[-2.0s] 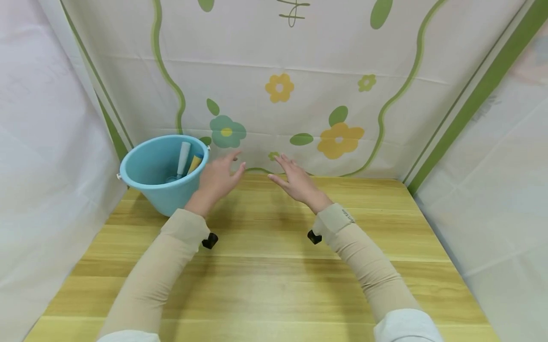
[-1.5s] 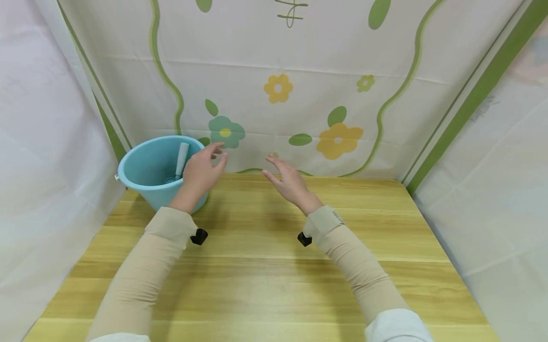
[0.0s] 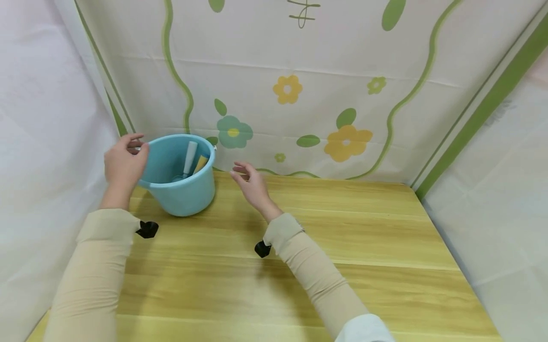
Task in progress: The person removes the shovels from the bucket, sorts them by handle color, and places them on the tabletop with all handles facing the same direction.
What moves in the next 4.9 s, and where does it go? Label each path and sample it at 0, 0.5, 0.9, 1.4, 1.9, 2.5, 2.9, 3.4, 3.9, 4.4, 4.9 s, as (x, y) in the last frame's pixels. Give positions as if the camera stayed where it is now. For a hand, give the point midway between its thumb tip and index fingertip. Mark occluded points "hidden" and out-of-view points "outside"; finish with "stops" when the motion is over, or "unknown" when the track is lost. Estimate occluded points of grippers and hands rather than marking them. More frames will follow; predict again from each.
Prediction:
left hand: (139, 136) (120, 144) (117, 151) (123, 155) (125, 158) (129, 158) (129, 160) (133, 160) (135, 161) (140, 160) (141, 159)
right hand: (230, 167) (221, 171) (214, 173) (208, 174) (204, 171) (206, 168) (206, 166) (208, 166) (211, 166) (216, 166) (218, 166)

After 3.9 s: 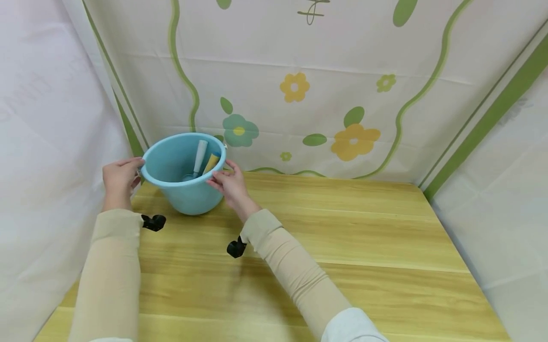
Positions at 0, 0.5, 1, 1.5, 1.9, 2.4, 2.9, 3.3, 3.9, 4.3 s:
light blue plastic bucket: (187, 174) (191, 174) (193, 174) (197, 175) (199, 174) (200, 175) (204, 175) (209, 175) stops
green shovel with yellow handle: (210, 166) (214, 165) (216, 166) (219, 167) (221, 167) (221, 167) (225, 168) (228, 168) stops
left hand: (141, 160) (146, 159) (148, 158) (152, 158) (154, 159) (154, 159) (159, 159) (164, 159) stops
right hand: (217, 165) (222, 165) (224, 165) (228, 165) (231, 164) (232, 165) (237, 165) (241, 165) stops

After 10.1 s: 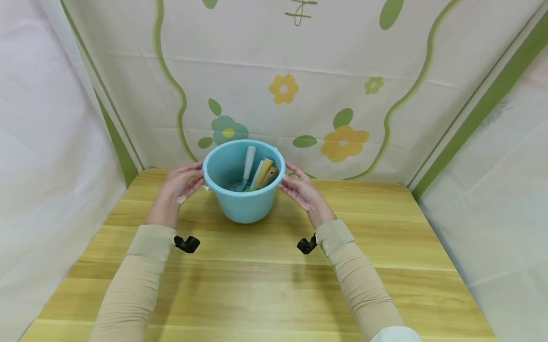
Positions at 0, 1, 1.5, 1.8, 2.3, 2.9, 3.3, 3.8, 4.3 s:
light blue plastic bucket: (245, 181) (253, 183) (258, 184) (259, 186) (261, 186) stops
green shovel with yellow handle: (259, 179) (268, 182) (273, 184) (273, 185) (275, 185) stops
left hand: (202, 167) (212, 168) (217, 168) (218, 169) (220, 170) stops
right hand: (284, 169) (293, 173) (298, 176) (299, 177) (301, 178) (303, 180) stops

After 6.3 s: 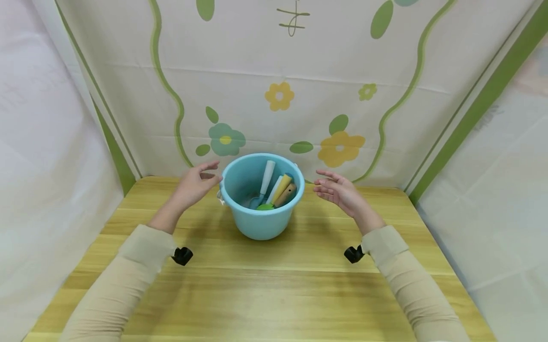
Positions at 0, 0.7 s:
left hand: (219, 169) (233, 172)
right hand: (319, 176) (313, 165)

